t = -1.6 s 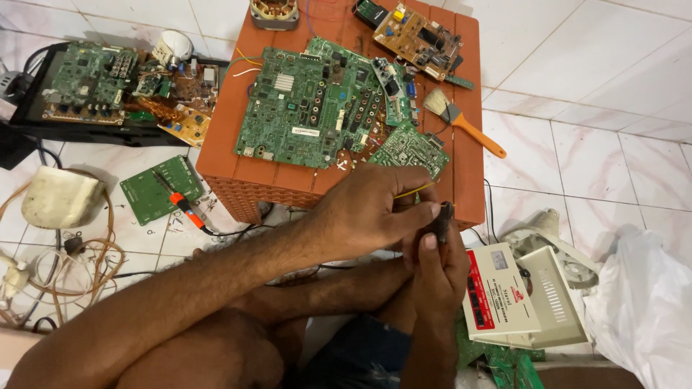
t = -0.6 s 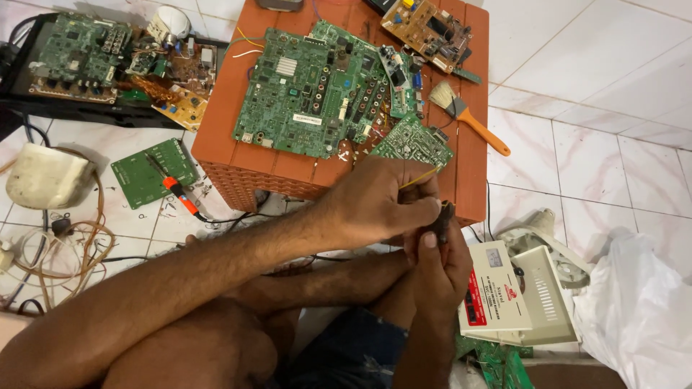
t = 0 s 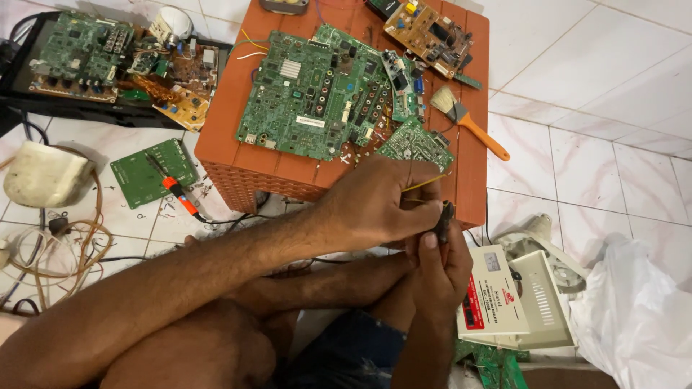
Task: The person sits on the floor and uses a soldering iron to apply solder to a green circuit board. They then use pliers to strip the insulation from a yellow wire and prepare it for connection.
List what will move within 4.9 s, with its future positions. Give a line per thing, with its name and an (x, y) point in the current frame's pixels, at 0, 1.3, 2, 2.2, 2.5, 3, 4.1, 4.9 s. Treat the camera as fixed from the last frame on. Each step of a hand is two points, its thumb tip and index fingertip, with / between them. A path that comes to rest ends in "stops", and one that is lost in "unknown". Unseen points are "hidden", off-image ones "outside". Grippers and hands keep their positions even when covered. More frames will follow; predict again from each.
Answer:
yellow wire: (419, 185) (419, 185) (411, 180) (411, 179) (408, 175) (405, 170) (399, 171) (418, 202)
red-handled cutting pliers: (442, 225) (440, 224) (444, 225) (448, 228) (452, 226) (447, 217) (475, 186) (473, 186)
left hand: (440, 200)/(428, 211) (434, 205)/(420, 210) (445, 208)/(433, 217) (449, 212)/(434, 221) (448, 214)/(438, 222) (443, 201)/(438, 209) (437, 203)/(431, 211) (442, 224)/(436, 228)
right hand: (431, 234)/(414, 225) (430, 232)/(420, 218) (436, 238)/(439, 209) (441, 241)/(438, 210) (450, 245)/(433, 218) (447, 231)/(443, 212) (456, 189)/(482, 184) (470, 198)/(490, 180)

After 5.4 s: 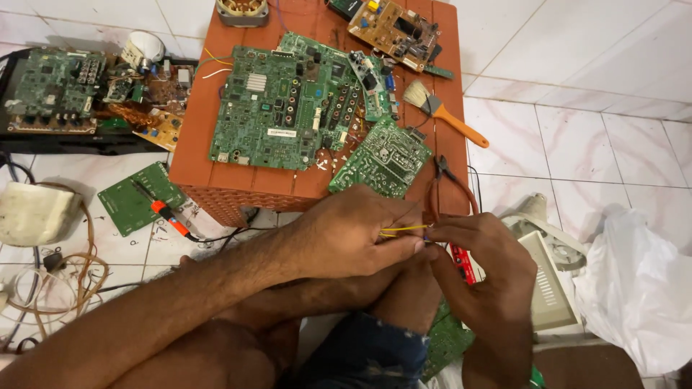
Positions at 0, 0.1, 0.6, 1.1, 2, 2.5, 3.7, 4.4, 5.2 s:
yellow wire: (400, 229) (404, 233) (414, 232) (368, 190) (400, 208) (395, 217) (388, 209) (385, 207) (352, 164)
left hand: (418, 243)/(417, 241) (419, 247)/(406, 244) (427, 241)/(408, 240) (405, 211)/(381, 230) (429, 237)/(413, 241) (418, 230)/(423, 222) (410, 227)/(406, 235) (414, 212)/(394, 232) (375, 160)/(377, 208)
right hand: (430, 245)/(429, 234) (427, 245)/(429, 240) (443, 229)/(443, 235) (547, 194)/(541, 188) (446, 228)/(446, 236) (443, 207)/(426, 232) (428, 220)/(427, 250) (423, 229)/(420, 231) (358, 290)/(357, 296)

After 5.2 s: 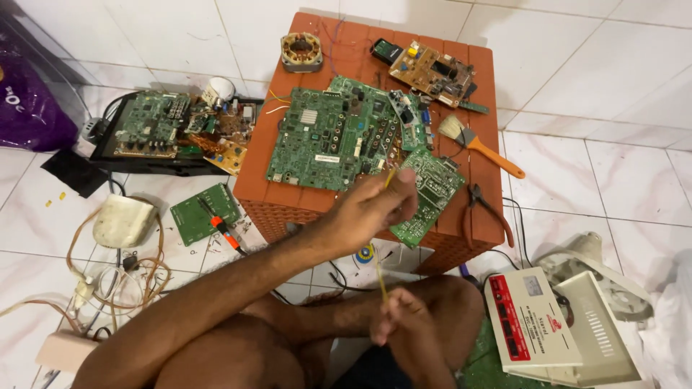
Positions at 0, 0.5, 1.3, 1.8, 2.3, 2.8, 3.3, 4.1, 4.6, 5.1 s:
yellow wire: (387, 184) (418, 234) (430, 229) (429, 209) (431, 213) (442, 215) (450, 219) (444, 221) stops
red-handled cutting pliers: (481, 210) (481, 210) (481, 210) (481, 203) (500, 215) (502, 236) (470, 240) (459, 244) stops
left hand: (405, 176)/(407, 221) (435, 234)/(407, 244) (424, 227)/(417, 233) (423, 211)/(420, 217) (428, 217)/(422, 220) (440, 216)/(430, 218) (449, 222)/(435, 224) (439, 223)/(432, 224) stops
right hand: (388, 305)/(388, 311) (453, 259)/(456, 253) (444, 230)/(445, 230) (458, 222)/(494, 199) (496, 223)/(518, 209) (521, 269)/(483, 229) (472, 261)/(452, 236) (459, 260)/(438, 245) stops

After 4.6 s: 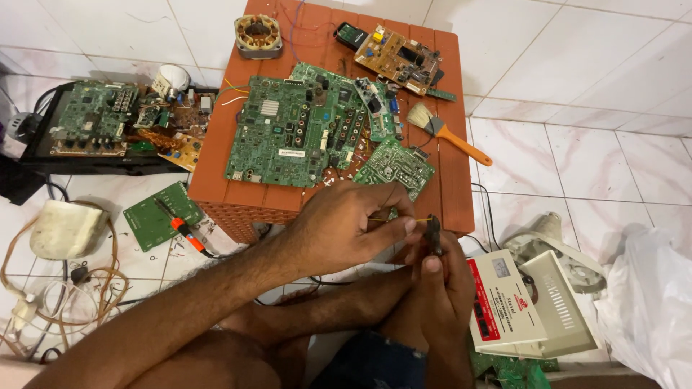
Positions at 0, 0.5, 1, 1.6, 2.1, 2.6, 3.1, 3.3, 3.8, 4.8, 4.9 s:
yellow wire: (416, 220) (417, 220) (415, 220) (418, 219) (425, 224) (425, 218) (416, 199) (414, 195) (402, 162) (340, 104) (339, 101)
red-handled cutting pliers: (432, 240) (432, 240) (432, 237) (433, 235) (445, 233) (441, 224) (443, 196) (438, 198) (430, 155) (384, 102) (381, 104)
left hand: (412, 222)/(401, 224) (414, 222)/(406, 223) (412, 220)/(401, 225) (411, 221)/(405, 224) (415, 228)/(411, 227) (411, 223)/(412, 222) (403, 206)/(407, 201) (398, 202)/(404, 200) (389, 176)/(391, 178) (329, 120)/(335, 122) (330, 117)/(335, 119)
right hand: (435, 259)/(413, 238) (433, 260)/(414, 239) (432, 257)/(418, 227) (431, 246)/(417, 244) (439, 238)/(429, 261) (452, 235)/(421, 217) (442, 200)/(426, 188) (412, 201)/(420, 195) (402, 150)/(416, 158) (370, 98)/(364, 75) (366, 105)/(359, 84)

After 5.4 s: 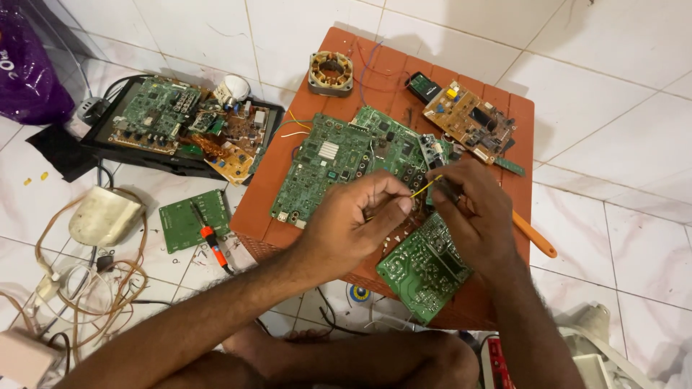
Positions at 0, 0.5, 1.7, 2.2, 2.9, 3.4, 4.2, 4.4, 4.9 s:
yellow wire: (419, 191) (420, 194) (427, 193) (426, 194) (404, 204) (406, 196) (403, 196) stops
red-handled cutting pliers: (454, 197) (455, 200) (450, 208) (448, 209) (445, 209) stops
left hand: (408, 202)/(413, 205) (400, 191)/(410, 211) (422, 198)/(424, 198) (419, 197)/(421, 198) (422, 209)/(423, 216) (420, 203)/(421, 201) (419, 200)/(417, 199) (418, 201)/(416, 202) (413, 204)/(412, 208)
right hand: (436, 188)/(430, 175) (439, 194)/(436, 186) (430, 202)/(424, 192) (432, 203)/(427, 199) (430, 212)/(425, 217) (432, 204)/(425, 204) (430, 201)/(423, 199) (430, 206)/(424, 207) (427, 208)/(416, 210)

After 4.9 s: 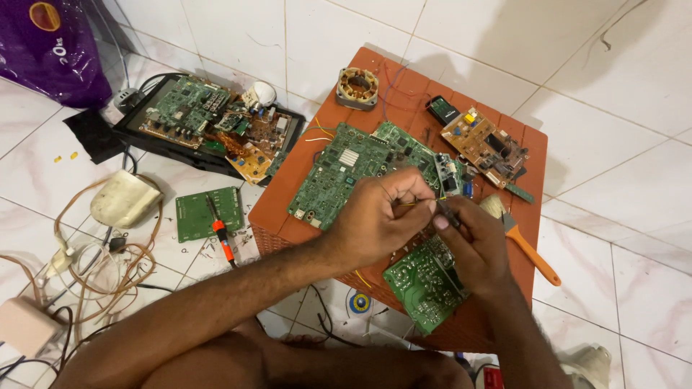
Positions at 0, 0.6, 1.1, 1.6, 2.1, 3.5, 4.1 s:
yellow wire: (416, 202) (417, 204) (434, 203) (433, 200) (412, 208) (421, 205) (436, 197)
left hand: (429, 207)/(428, 211) (436, 208)/(437, 212) (431, 211)/(433, 216) (434, 210)/(434, 212) (436, 207)/(418, 227) (441, 201)/(412, 227) (445, 200)/(430, 216)
right hand: (439, 216)/(429, 218) (443, 225)/(436, 230) (444, 222)/(437, 223) (440, 214)/(439, 204) (438, 217)/(435, 208) (440, 211)/(438, 217) (432, 209)/(428, 221)

